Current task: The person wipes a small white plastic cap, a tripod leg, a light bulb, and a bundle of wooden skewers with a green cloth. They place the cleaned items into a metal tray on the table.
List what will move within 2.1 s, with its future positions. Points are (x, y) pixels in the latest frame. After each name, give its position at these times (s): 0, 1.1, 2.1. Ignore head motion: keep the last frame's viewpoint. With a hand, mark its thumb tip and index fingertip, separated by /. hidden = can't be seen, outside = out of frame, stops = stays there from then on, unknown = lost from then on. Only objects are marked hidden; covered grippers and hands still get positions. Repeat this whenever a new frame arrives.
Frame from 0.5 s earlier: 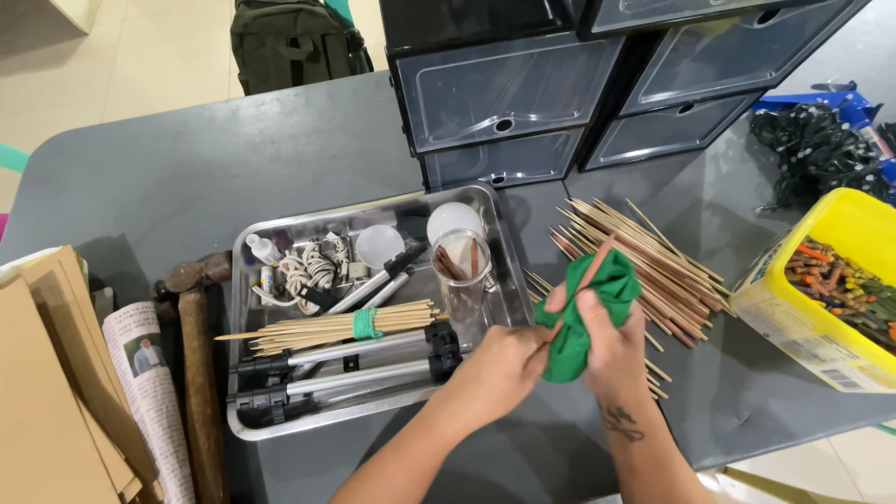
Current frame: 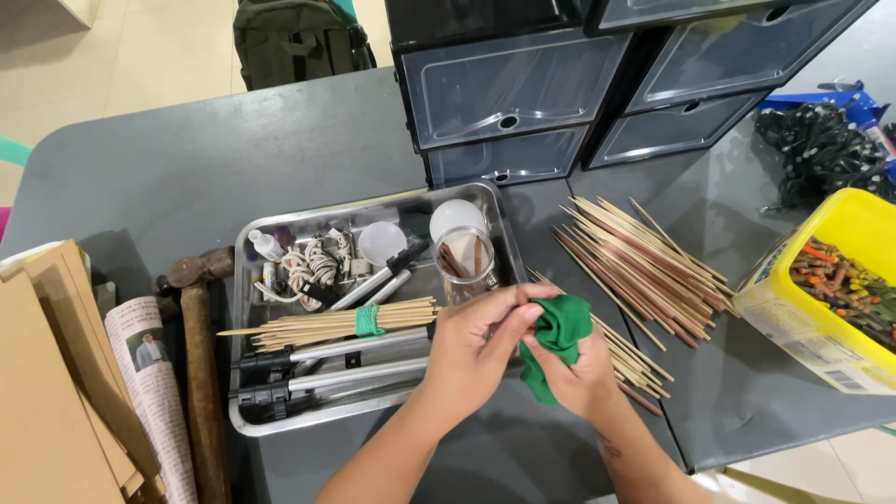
green cloth: (559, 336) (623, 281) (607, 299)
left hand: (532, 309)/(546, 296) (504, 299)/(500, 267) (563, 332)/(561, 325)
right hand: (530, 333)/(533, 310) (613, 299)/(633, 282) (597, 285)/(580, 283)

